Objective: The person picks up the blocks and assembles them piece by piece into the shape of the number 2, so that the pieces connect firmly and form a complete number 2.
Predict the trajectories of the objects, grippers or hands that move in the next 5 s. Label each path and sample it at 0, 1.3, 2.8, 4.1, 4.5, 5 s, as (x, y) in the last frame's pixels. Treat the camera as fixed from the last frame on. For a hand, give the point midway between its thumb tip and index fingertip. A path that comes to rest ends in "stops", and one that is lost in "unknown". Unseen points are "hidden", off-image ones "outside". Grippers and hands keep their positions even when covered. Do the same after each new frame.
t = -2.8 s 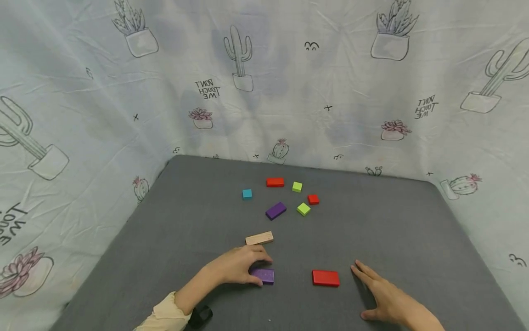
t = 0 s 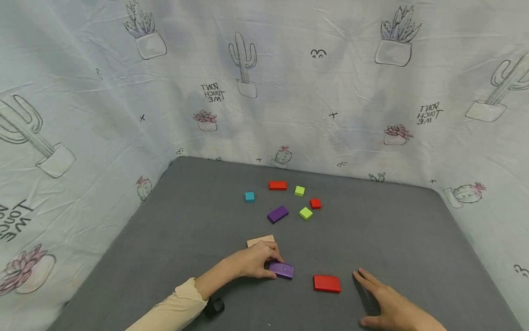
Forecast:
large red rectangular block: (326, 283) (331, 278) (322, 273) (318, 275) stops
right hand: (354, 299) (339, 285) (330, 279) (327, 281) stops

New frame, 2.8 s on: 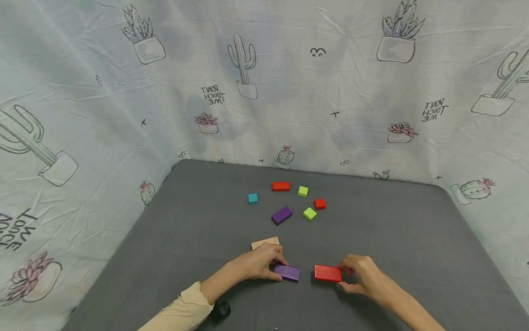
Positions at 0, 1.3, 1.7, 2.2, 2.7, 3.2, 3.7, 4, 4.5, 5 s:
large red rectangular block: (327, 274) (324, 276) (322, 276) (321, 276) (320, 276) (318, 277) (317, 278) (316, 277) (314, 278) (312, 279)
right hand: (337, 281) (333, 283) (331, 284) (330, 284) (329, 284) (327, 284) (326, 285) (324, 285) (322, 285) (321, 287)

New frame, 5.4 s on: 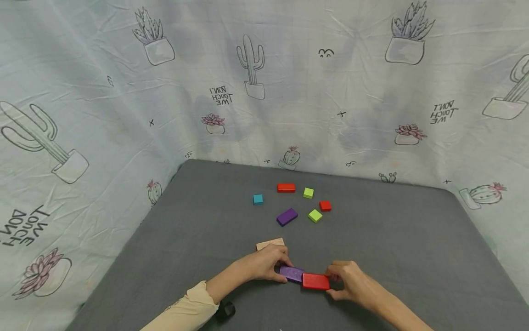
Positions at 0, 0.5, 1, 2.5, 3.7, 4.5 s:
left hand: (289, 278) (289, 279) (289, 279) (288, 279) (289, 280) (282, 262)
right hand: (325, 289) (328, 289) (326, 291) (316, 290) (302, 284) (303, 283)

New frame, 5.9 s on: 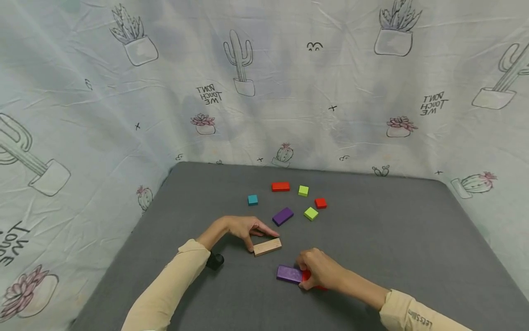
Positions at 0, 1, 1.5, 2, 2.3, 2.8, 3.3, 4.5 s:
natural wood rectangular block: (267, 246) (275, 243) (280, 242) (288, 244) (292, 246) (293, 249) (290, 253) (294, 254)
left hand: (263, 247) (274, 244) (279, 244) (287, 246) (290, 249) (292, 251) (289, 254) (293, 256)

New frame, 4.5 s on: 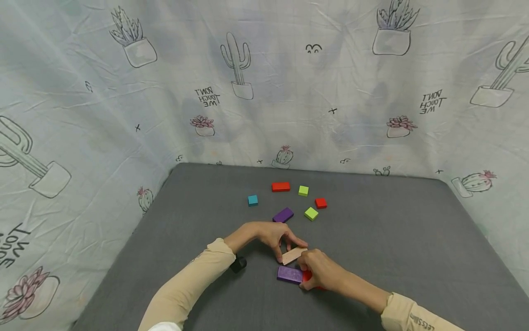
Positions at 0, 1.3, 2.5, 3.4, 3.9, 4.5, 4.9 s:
left hand: (293, 257) (293, 254) (289, 266) stops
right hand: (301, 283) (300, 282) (302, 282) (310, 256) (300, 221) (289, 217) (284, 217)

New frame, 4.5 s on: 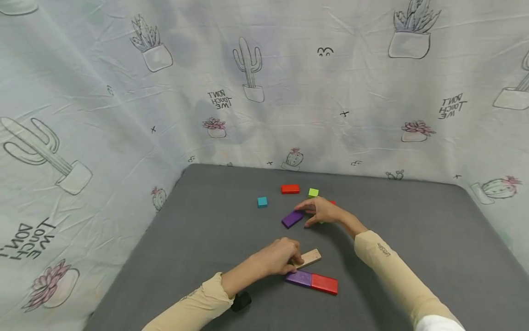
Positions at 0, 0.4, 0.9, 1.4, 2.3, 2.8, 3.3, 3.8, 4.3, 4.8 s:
dark purple rectangular block: (293, 219) (292, 218) (297, 211) (308, 214) (319, 234) (325, 237) (323, 241) stops
right hand: (298, 219) (293, 218) (298, 213) (309, 215) (321, 235) (327, 235) (323, 238) (324, 241) (324, 241) (328, 222)

